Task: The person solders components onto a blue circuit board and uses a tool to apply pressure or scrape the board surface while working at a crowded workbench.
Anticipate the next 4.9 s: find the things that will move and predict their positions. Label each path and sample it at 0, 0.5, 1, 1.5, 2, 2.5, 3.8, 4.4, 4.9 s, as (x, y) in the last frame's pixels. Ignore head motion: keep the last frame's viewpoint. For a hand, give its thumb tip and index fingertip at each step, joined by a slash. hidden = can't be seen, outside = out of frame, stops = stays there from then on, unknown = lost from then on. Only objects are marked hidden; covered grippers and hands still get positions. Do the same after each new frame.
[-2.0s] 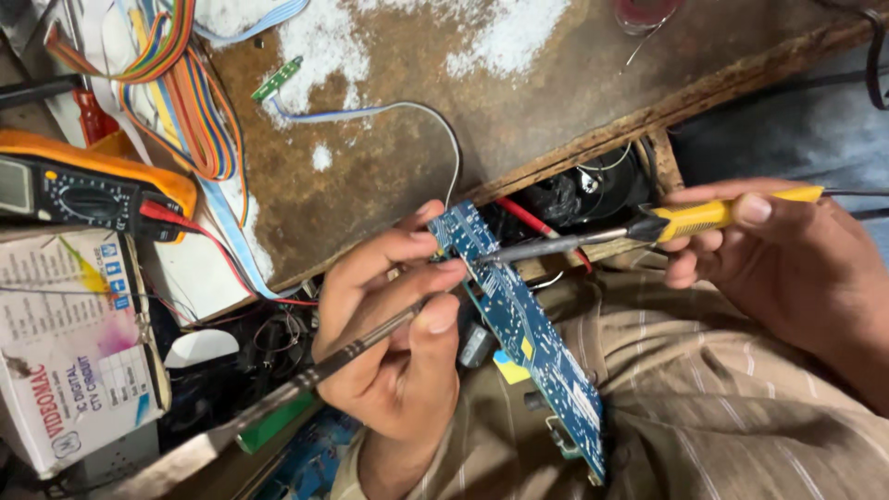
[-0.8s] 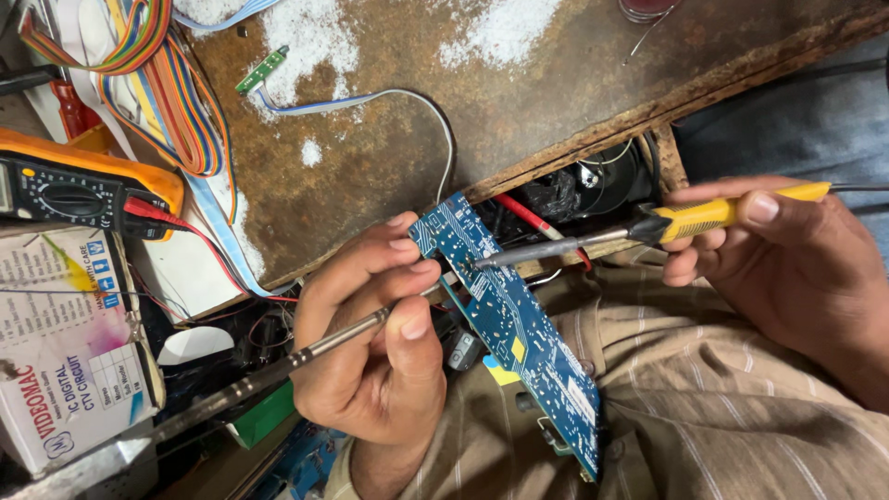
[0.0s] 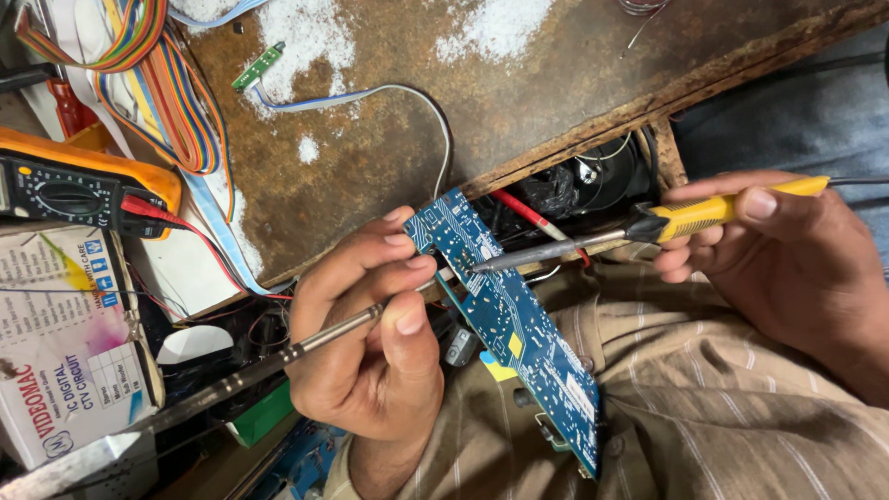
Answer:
left hand: (411, 288)/(416, 255) (411, 284)/(415, 255) (410, 285)/(416, 259) (410, 287)/(415, 261) (409, 288)/(416, 260) (397, 289)/(410, 257) (401, 289)/(412, 257) (395, 289)/(409, 255) (391, 293)/(406, 255)
right hand: (751, 200)/(684, 201) (751, 202)/(682, 197) (741, 201)/(674, 201) (750, 206)/(678, 204) (743, 205)/(675, 199) (745, 202)/(677, 207) (744, 201)/(676, 206) (749, 202)/(677, 199) (733, 199)/(669, 197)

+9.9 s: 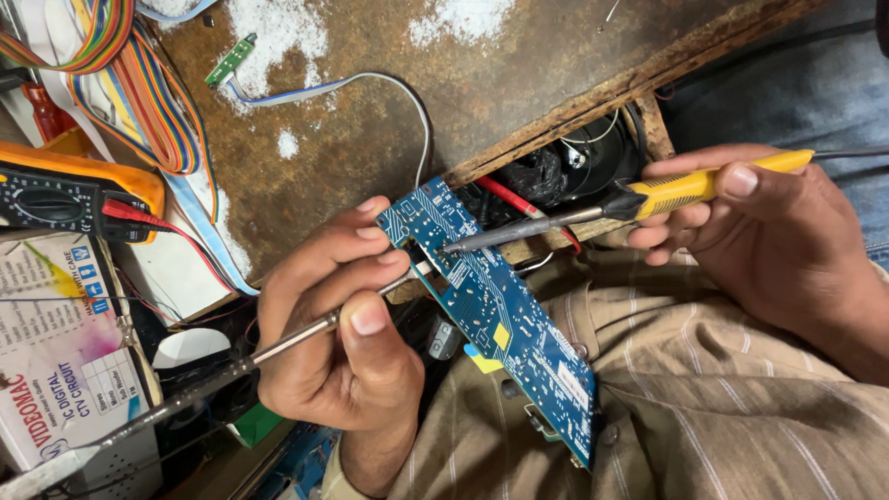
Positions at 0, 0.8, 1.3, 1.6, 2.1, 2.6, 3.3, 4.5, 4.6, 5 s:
left hand: (365, 295)/(385, 251) (362, 294)/(387, 248) (361, 294)/(382, 247) (359, 293)/(384, 247) (360, 298)/(385, 251) (364, 295)/(384, 251) (346, 312)/(378, 260) stops
right hand: (737, 174)/(664, 176) (752, 176)/(676, 180) (754, 177)/(683, 181) (751, 173)/(677, 180) (754, 174)/(683, 179) (746, 175)/(677, 174) (747, 170)/(674, 178) (749, 162)/(671, 171) (748, 164)/(672, 172) (748, 159)/(675, 181)

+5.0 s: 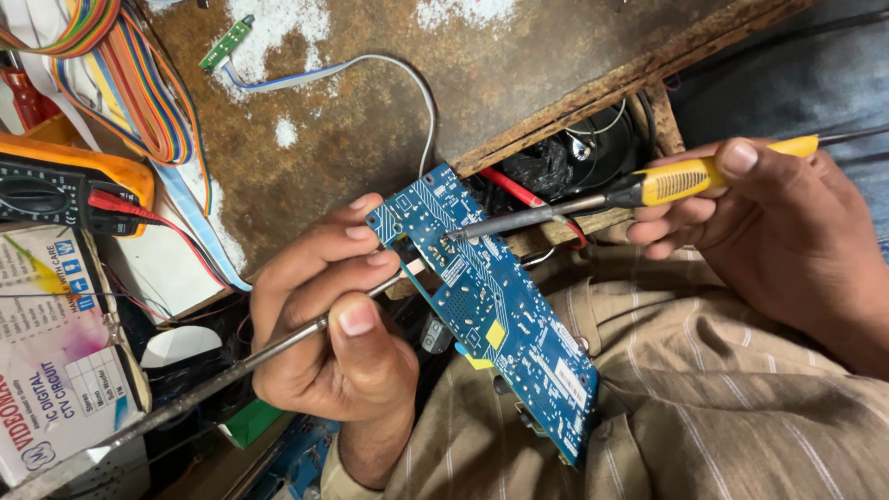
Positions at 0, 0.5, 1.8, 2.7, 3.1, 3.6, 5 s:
yellow-handled soldering iron: (647, 186) (649, 177) (684, 195) (672, 278) (673, 286) (665, 291) (663, 281)
long metal scraper tool: (207, 387) (207, 390) (198, 386) (194, 392) (201, 395) (210, 386) (180, 387)
left hand: (347, 303)/(375, 256) (350, 304)/(376, 255) (354, 288)/(376, 241) (347, 290)/(368, 244) (370, 278)/(374, 237) (379, 273)/(365, 229) (319, 302)/(306, 300)
right hand: (738, 151)/(667, 174) (743, 130)/(673, 174) (795, 182)/(748, 155) (755, 317)/(741, 288) (748, 322)/(742, 307) (741, 324)/(728, 306) (750, 324)/(737, 293)

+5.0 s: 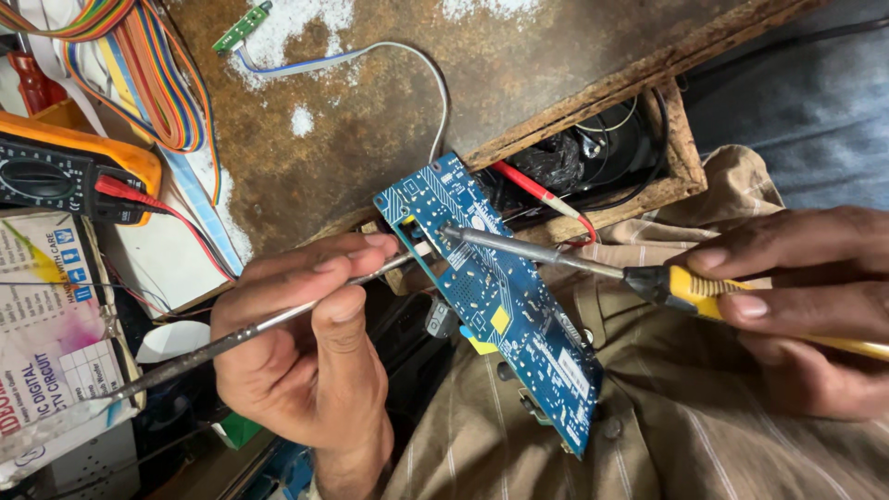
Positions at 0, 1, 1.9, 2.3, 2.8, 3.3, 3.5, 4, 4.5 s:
yellow-handled soldering iron: (675, 287) (681, 281) (675, 289) (672, 290) (690, 290) (696, 273) (698, 240) (699, 244) (693, 281)
long metal scraper tool: (199, 354) (200, 348) (199, 351) (200, 347) (201, 344) (204, 328) stops
left hand: (341, 281)/(326, 280) (345, 282)/(329, 277) (345, 281)/(330, 276) (344, 278)/(328, 273) (344, 276)/(328, 272) (360, 254)/(363, 250) (368, 252)/(382, 241) (370, 248)/(379, 227) (371, 247)/(381, 225)
right hand: (760, 334)/(751, 300) (765, 323)/(752, 292) (752, 336)/(751, 305) (752, 348)/(744, 308) (788, 341)/(767, 302) (787, 287)/(766, 257) (807, 238)/(768, 204) (800, 251)/(769, 206) (793, 316)/(762, 271)

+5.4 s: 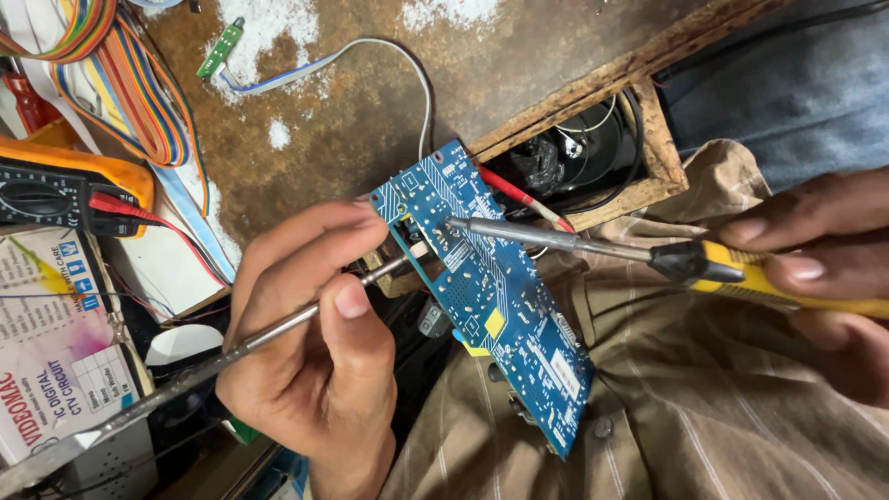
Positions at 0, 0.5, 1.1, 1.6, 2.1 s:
blue circuit board: (496, 292) (503, 291) (494, 296) (482, 292) (453, 319)
yellow-handled soldering iron: (703, 265) (695, 275) (679, 273) (655, 262) (866, 126)
long metal scraper tool: (189, 379) (198, 377) (188, 360) (235, 337) (206, 385)
left hand: (355, 264)/(363, 235) (362, 266)/(369, 237) (338, 265)/(343, 237) (320, 284)/(341, 249) (293, 307)/(325, 255)
right hand: (795, 318)/(783, 279) (786, 320)/(777, 281) (770, 311)/(752, 275) (740, 280)/(711, 247) (769, 235)/(772, 207)

